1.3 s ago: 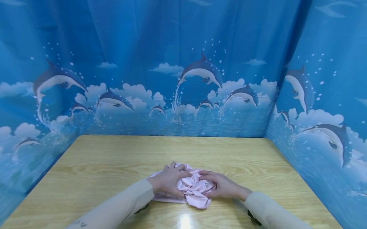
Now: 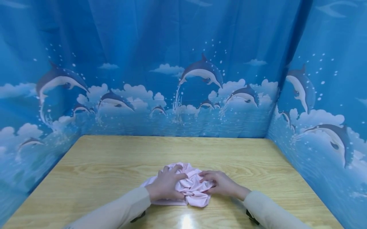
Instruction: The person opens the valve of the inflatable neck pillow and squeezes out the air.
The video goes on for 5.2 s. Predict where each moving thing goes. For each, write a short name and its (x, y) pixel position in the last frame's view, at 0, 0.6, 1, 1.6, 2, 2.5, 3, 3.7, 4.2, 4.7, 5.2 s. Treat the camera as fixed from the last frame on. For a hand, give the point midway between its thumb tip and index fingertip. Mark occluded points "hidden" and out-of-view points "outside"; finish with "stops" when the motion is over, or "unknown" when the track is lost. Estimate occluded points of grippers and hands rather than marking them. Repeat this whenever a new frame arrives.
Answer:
left hand: (186, 188) (187, 187) (190, 183) (188, 186) (188, 185) (179, 189) (175, 191) (184, 188) (192, 184) stops

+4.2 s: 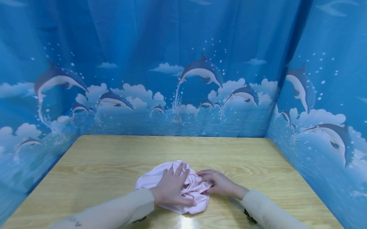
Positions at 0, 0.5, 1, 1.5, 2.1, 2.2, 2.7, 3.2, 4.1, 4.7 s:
left hand: (192, 184) (193, 186) (192, 186) (192, 185) (193, 182) (193, 182) (194, 184) (193, 183) (174, 175) (174, 181)

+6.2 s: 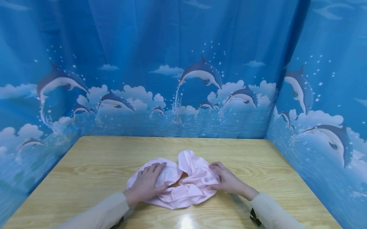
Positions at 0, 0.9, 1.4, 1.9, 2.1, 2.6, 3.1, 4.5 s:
left hand: (167, 173) (155, 165) (161, 170) (161, 173) (160, 171) (159, 169) (159, 187) (152, 211)
right hand: (208, 177) (213, 177) (209, 171) (207, 164) (209, 164) (214, 166) (209, 171) (205, 179)

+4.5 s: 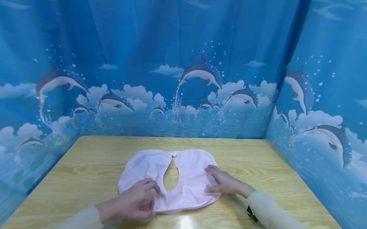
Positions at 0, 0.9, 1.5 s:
left hand: (152, 211) (152, 190) (150, 186)

